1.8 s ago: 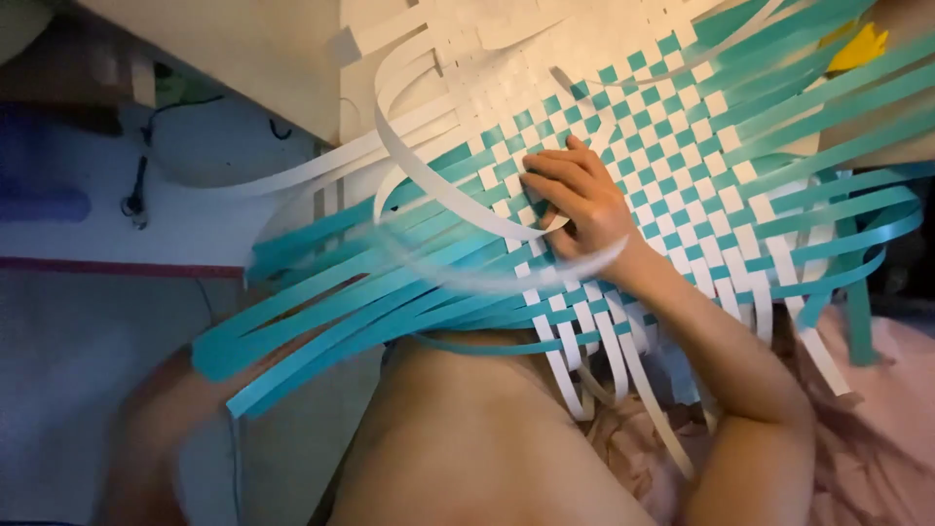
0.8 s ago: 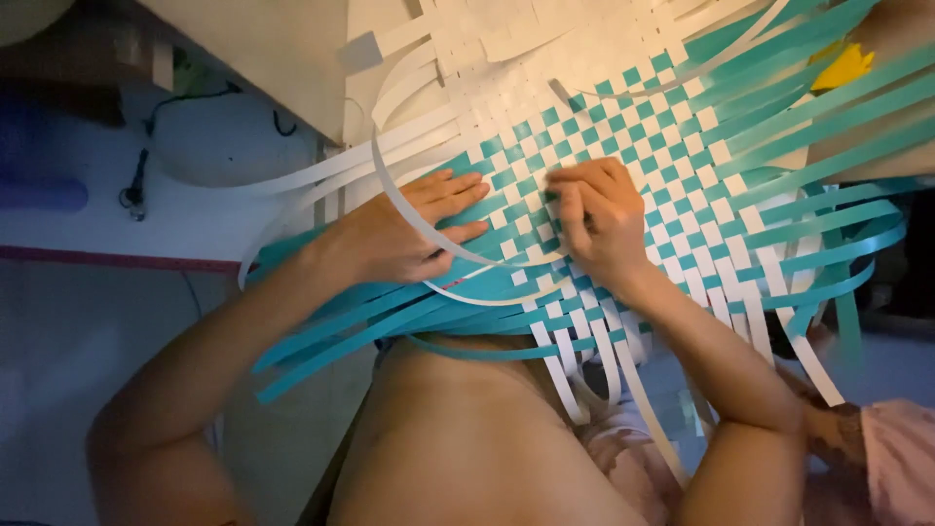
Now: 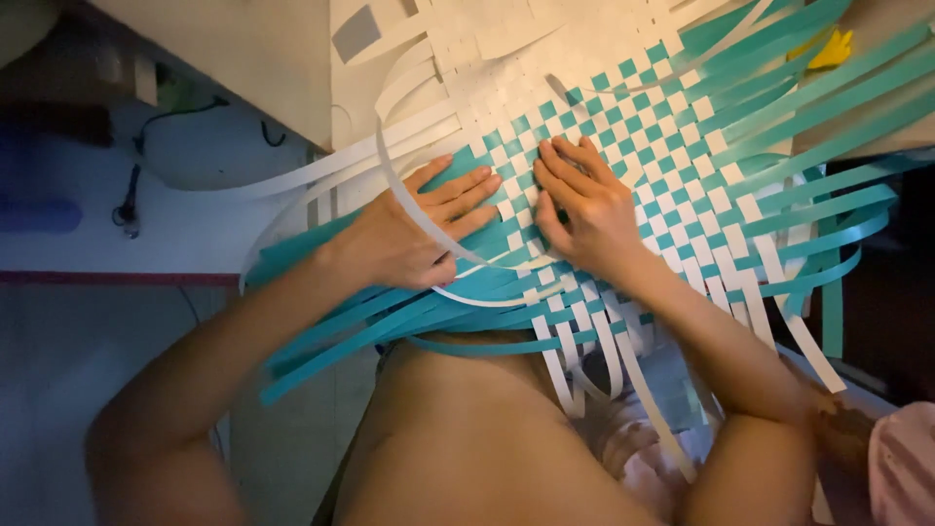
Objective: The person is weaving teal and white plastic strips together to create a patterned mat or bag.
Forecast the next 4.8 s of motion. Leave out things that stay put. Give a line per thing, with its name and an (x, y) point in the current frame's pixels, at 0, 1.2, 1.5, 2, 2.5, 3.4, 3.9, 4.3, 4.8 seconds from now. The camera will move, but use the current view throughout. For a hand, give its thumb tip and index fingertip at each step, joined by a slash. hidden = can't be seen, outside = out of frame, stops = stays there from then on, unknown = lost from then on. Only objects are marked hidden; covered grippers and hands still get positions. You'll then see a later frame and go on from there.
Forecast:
left hand: (455, 249)/(505, 213) (471, 257)/(509, 207) (472, 254)/(511, 207) (474, 251)/(512, 208) (475, 259)/(512, 207) (484, 253)/(519, 201) (484, 269)/(514, 207) (479, 258)/(516, 208) (480, 259)/(517, 209)
right hand: (545, 185)/(540, 157) (652, 122)/(678, 72) (638, 122)/(656, 92) (641, 121)/(649, 103) (643, 123)/(654, 90) (659, 123)/(653, 86) (570, 198)/(546, 161) (535, 218)/(506, 192) (540, 218)/(507, 189)

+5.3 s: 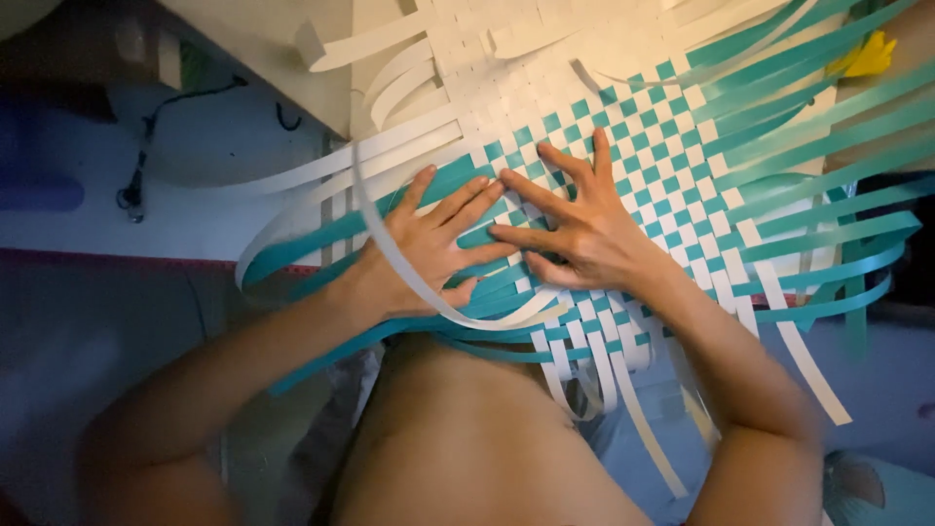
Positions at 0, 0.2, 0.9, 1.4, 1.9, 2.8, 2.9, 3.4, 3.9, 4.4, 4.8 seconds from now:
left hand: (477, 276)/(517, 240) (475, 274)/(523, 243) (473, 267)/(521, 244) (480, 268)/(522, 242) (488, 272)/(525, 242) stops
right hand: (527, 253)/(497, 231) (532, 249)/(495, 232) (553, 267)/(526, 248) (548, 282)/(527, 259) (547, 286)/(528, 269) (545, 268)/(524, 246) (544, 263)/(524, 242) (514, 245)/(513, 216) (520, 218)/(533, 213) (508, 228)/(530, 225) (506, 225)/(526, 219)

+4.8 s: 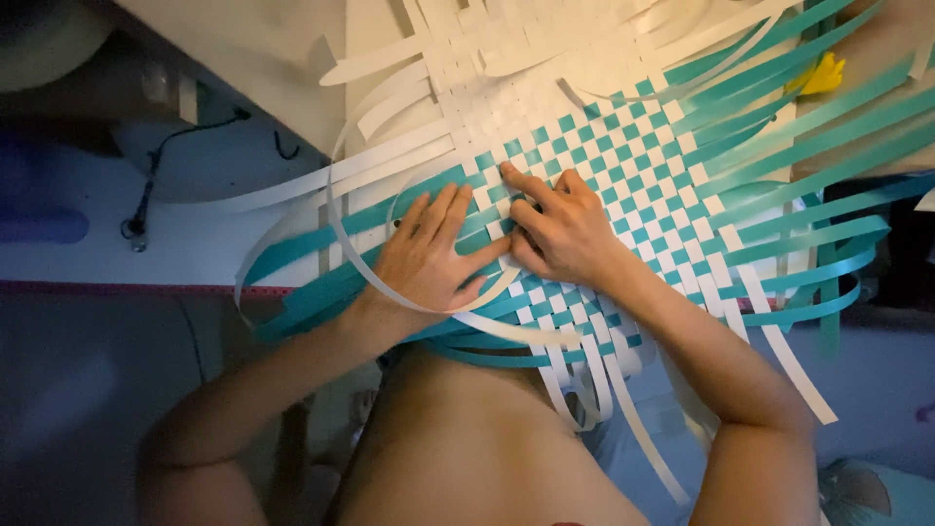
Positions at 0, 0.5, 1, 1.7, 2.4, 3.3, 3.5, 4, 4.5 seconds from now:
left hand: (486, 274)/(517, 240) (487, 254)/(473, 195) (487, 235)/(454, 186) (480, 221)/(455, 171) (475, 227)/(467, 178) (476, 228)/(467, 176) (474, 231)/(465, 185) (464, 230)/(460, 191) (479, 253)/(481, 220)

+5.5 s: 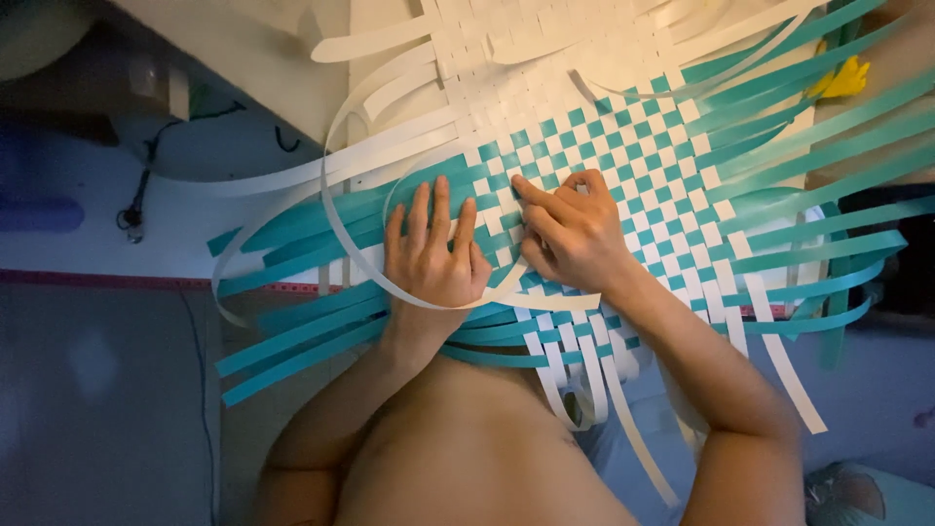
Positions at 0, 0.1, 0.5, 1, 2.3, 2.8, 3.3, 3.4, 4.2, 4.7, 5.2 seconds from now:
left hand: (472, 241)/(470, 202) (470, 241)/(468, 201) (467, 238)/(470, 198) (486, 258)/(482, 221) (487, 260)/(479, 212) (484, 256)/(479, 212) (405, 262)/(430, 242) (384, 266)/(417, 245) (238, 254)/(266, 221) (195, 311)/(208, 289) (469, 293)/(477, 270)
right hand: (519, 227)/(528, 227) (519, 221)/(527, 223) (523, 230)/(534, 236) (523, 224)/(532, 229) (516, 248)/(521, 246) (515, 270)/(524, 269) (515, 256)/(528, 260) (516, 257)/(529, 262) (523, 257)/(537, 259) (524, 258)/(539, 260) (523, 256)/(531, 262)

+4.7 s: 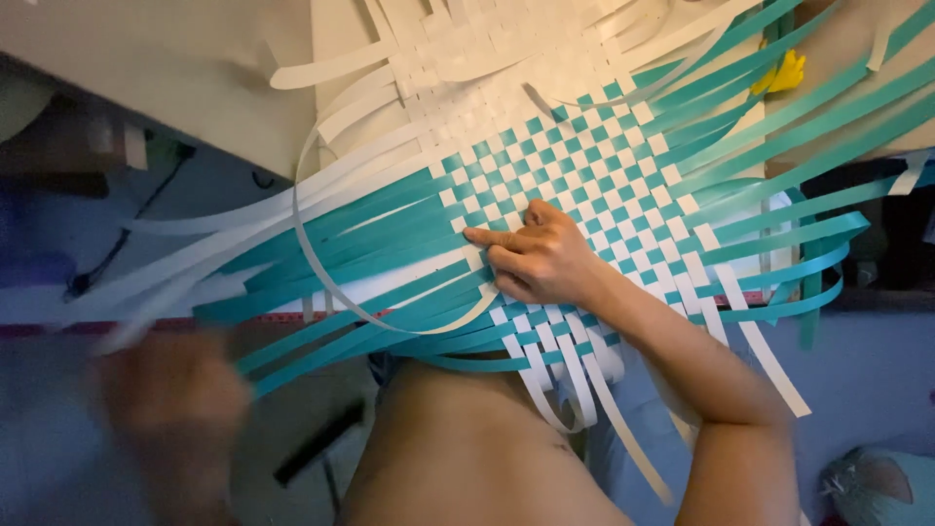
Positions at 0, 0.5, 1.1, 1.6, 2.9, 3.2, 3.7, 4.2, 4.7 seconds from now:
left hand: (172, 337)/(184, 314) (440, 301)/(445, 279) (433, 292)/(433, 264) (447, 282)/(421, 243) (450, 295)/(437, 255) (450, 284)/(431, 242) (451, 286)/(437, 244) (453, 317)/(454, 294) (441, 281)/(436, 264)

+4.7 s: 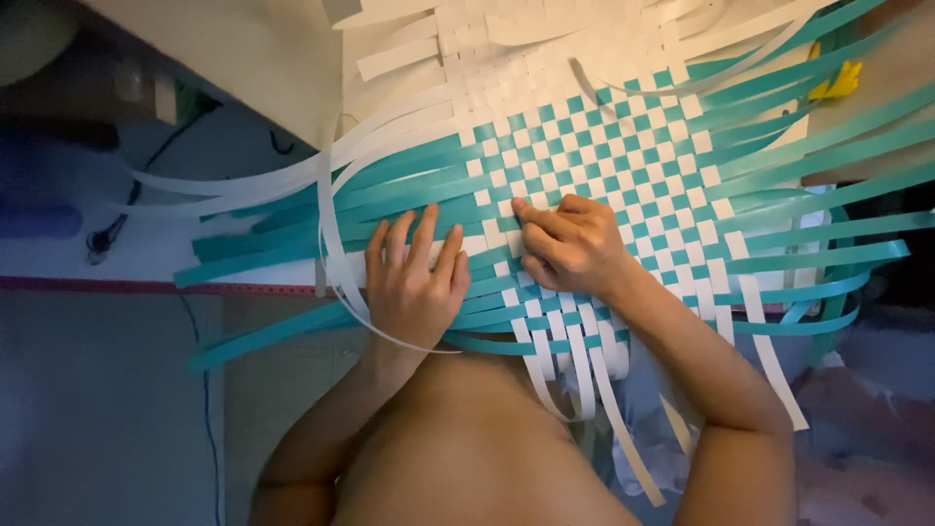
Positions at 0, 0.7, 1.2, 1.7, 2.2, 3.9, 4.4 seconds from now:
left hand: (461, 249)/(458, 231) (459, 250)/(462, 227) (476, 302)/(477, 269) (488, 259)/(485, 249) (481, 251)/(494, 243) stops
right hand: (514, 238)/(528, 243) (516, 261)/(523, 264) (515, 256)/(524, 258) (512, 258)/(524, 262) (508, 262)/(524, 264) unknown

